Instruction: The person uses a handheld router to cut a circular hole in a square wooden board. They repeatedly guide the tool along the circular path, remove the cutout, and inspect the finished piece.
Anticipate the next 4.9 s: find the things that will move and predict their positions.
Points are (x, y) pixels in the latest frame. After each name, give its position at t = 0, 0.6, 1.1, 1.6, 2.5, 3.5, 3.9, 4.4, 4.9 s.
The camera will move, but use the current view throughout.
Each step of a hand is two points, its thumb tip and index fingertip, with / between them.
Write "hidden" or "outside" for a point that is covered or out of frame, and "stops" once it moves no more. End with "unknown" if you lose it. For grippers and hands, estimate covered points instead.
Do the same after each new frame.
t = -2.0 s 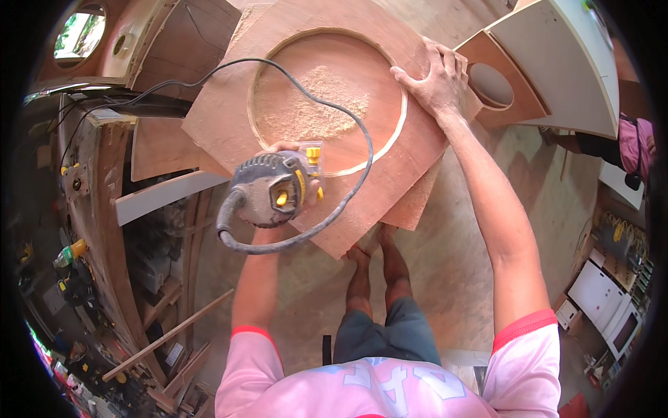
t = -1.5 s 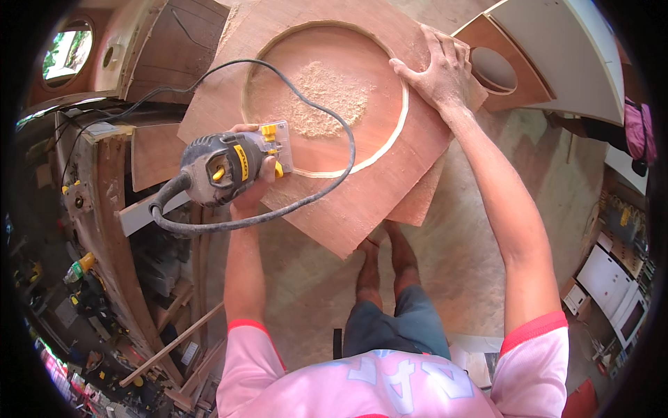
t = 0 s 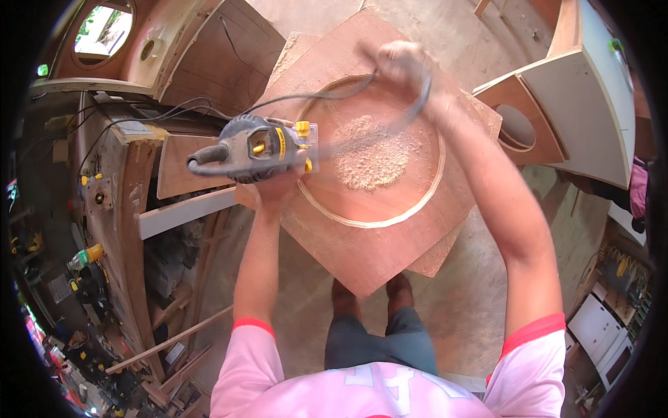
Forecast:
grey and yellow handheld router: (261, 149) (265, 139) (274, 100) (303, 66) (358, 50) (420, 75) (454, 101) (477, 129) (428, 138)
left hand: (306, 149)/(280, 127) (309, 139)/(286, 114) (316, 107)/(290, 82) (345, 82)/(313, 51) (398, 75)/(375, 48) (440, 105)/(414, 66) (461, 131)/(442, 80) (477, 151)/(464, 103) (451, 163)/(419, 110)
right hand: (353, 47)/(376, 58) (348, 31)/(369, 19) (351, 17)/(372, 18) (356, 11)/(377, 20) (378, 10)/(383, 16) (373, 13)/(372, 18) (372, 10)/(362, 17) (387, 7)/(372, 19) (498, 109)/(480, 97)

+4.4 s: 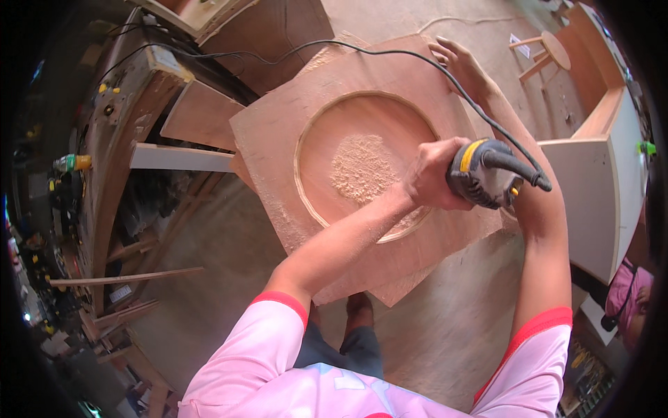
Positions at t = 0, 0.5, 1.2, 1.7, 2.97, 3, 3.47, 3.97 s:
grey and yellow handheld router: (482, 176) (433, 166) (240, 111) (152, 242) (195, 261) (195, 260) (197, 252) (209, 252)
square plywood board with round hole: (369, 165) (369, 168) (369, 168) (375, 165) (378, 164) (378, 164) (413, 167) hidden
left hand: (475, 197)/(478, 147) (447, 197)/(434, 136) (260, 138)/(254, 111) (161, 253)/(151, 232) (201, 274)/(192, 258) (201, 273)/(192, 258) (202, 266)/(194, 254) (213, 269)/(204, 255)
right hand: (439, 39)/(422, 46) (508, 160)/(495, 145) (438, 205)/(469, 199) (402, 116)/(432, 100) (375, 260)/(372, 270) (371, 259)/(367, 263) (439, 275)/(447, 258) outside

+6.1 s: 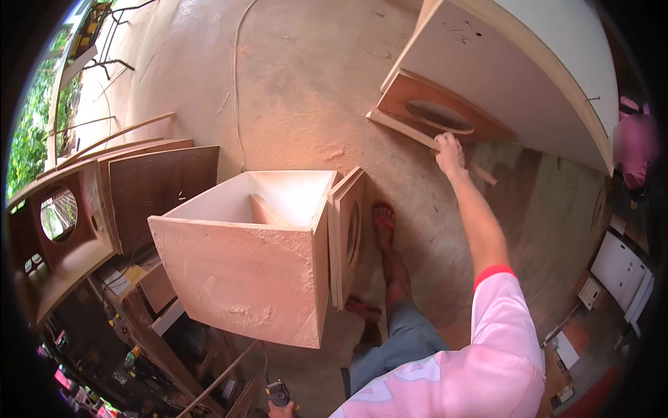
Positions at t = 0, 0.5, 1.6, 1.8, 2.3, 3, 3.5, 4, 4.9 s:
grey and yellow handheld router: (279, 395) (283, 374) (279, 376) (286, 371) (293, 366) (286, 362) (284, 360) (272, 376) (224, 361)
square plywood board with round hole: (428, 141) (418, 225) (256, 269) (266, 256) (281, 242) (217, 314) (145, 382) (200, 348) (201, 356)
left hand: (289, 401)/(273, 396) (294, 381)/(280, 379) (288, 380)/(277, 377) (293, 376)/(283, 374) (300, 371)/(292, 369) (294, 368)/(285, 365) (293, 366)/(287, 364) (281, 377)/(274, 376) (229, 365)/(222, 350)
right hand: (439, 147)/(440, 137) (482, 220)/(503, 208) (337, 279)/(340, 263) (329, 273)/(357, 253) (334, 271)/(369, 255) (283, 381)/(264, 328) (192, 413)/(159, 388) (263, 325)/(235, 313) (214, 389)/(201, 372)

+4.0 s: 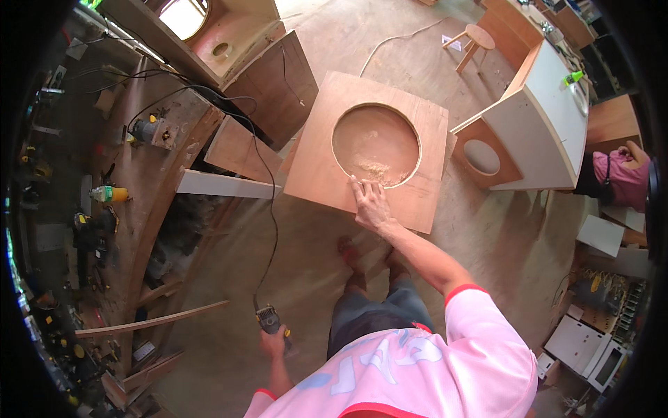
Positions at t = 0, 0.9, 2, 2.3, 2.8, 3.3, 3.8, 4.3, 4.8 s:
grey and yellow handheld router: (270, 323) (299, 228) (383, 107) (385, 103) (389, 101) (392, 103) (401, 116) (404, 134) (403, 155)
square plywood board with round hole: (376, 145) (381, 148) (367, 151) (376, 148) (380, 147) (376, 147) (370, 149) (367, 150) (360, 149)
left hand: (284, 326)/(269, 326) (314, 228)/(302, 215) (401, 110)/(381, 98) (400, 101)/(381, 92) (404, 97)/(385, 89) (407, 101)/(389, 93) (416, 116)/(399, 107) (420, 135)/(402, 121) (422, 159)/(409, 145)
right hand: (362, 209)/(356, 178) (292, 237)/(299, 201) (428, 116)/(441, 107) (427, 118)/(435, 113) (424, 118)/(435, 111) (422, 117)/(435, 109) (422, 117)/(435, 111) (423, 114)/(435, 109) (422, 111)/(438, 107)

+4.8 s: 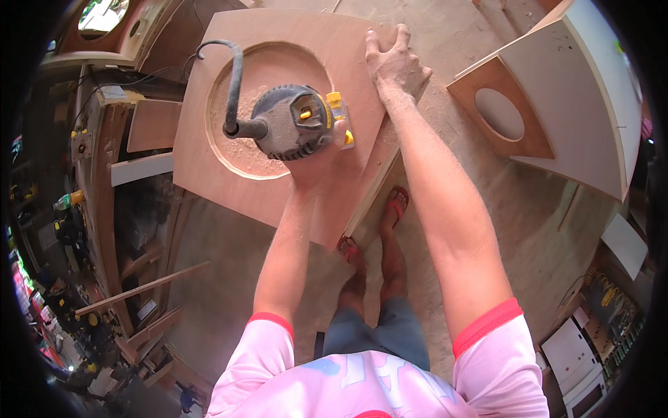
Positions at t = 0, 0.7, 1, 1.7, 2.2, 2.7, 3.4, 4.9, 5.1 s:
grey and yellow handheld router: (295, 123) (285, 168) (263, 181) (217, 177) (190, 156) (181, 132) (179, 90) (220, 37) (225, 34)
square plywood board with round hole: (271, 110) (282, 102) (288, 102) (297, 104) (301, 105) (298, 108) (287, 114) (276, 113) (275, 114)
left hand: (340, 125)/(308, 103) (322, 168)/(299, 145) (301, 179)/(278, 154) (250, 172)/(231, 155) (224, 150)/(201, 137) (212, 123)/(185, 114) (206, 79)/(179, 76) (251, 34)/(214, 25) (259, 32)/(221, 22)
right hand: (367, 39)/(404, 31) (362, 35)/(410, 30) (366, 34)/(414, 28) (371, 35)/(418, 27) (371, 37)/(421, 29) (370, 39)/(419, 29) (368, 43)/(415, 34) (363, 46)/(408, 36) (363, 47)/(406, 37)

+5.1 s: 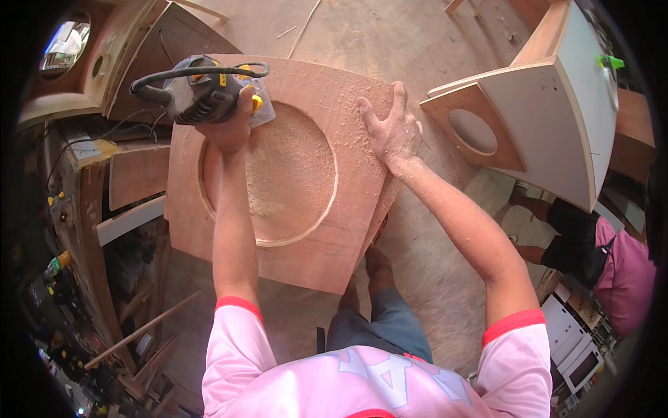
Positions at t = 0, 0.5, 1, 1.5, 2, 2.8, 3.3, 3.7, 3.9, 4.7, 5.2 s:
grey and yellow handheld router: (209, 92) (244, 84) (271, 91) (306, 111) (342, 130) (346, 202) (325, 234) (296, 246) (268, 246) (195, 213) (171, 187)
square plywood board with round hole: (268, 171) (266, 175) (265, 173) (266, 170) (269, 163) (289, 136) (299, 125) (296, 130) (297, 132) (290, 145) (284, 154)
left hand: (248, 89)/(201, 76) (286, 90)/(249, 71) (318, 101)/(277, 79) (349, 124)/(315, 103) (369, 150)/(324, 118) (359, 215)/(324, 193) (335, 242)/(303, 223) (318, 257)/(273, 233) (296, 258)/(247, 236) (231, 213)/(201, 202) (209, 184)/(176, 174)
right hand: (359, 103)/(399, 86) (357, 103)/(398, 86) (358, 101)/(399, 84) (359, 98)/(398, 83) (363, 93)/(401, 79) (376, 93)/(386, 78) (378, 80)/(419, 66) (377, 79)/(420, 65) (377, 80)/(420, 66) (373, 84)/(418, 70) (371, 87)/(415, 74)

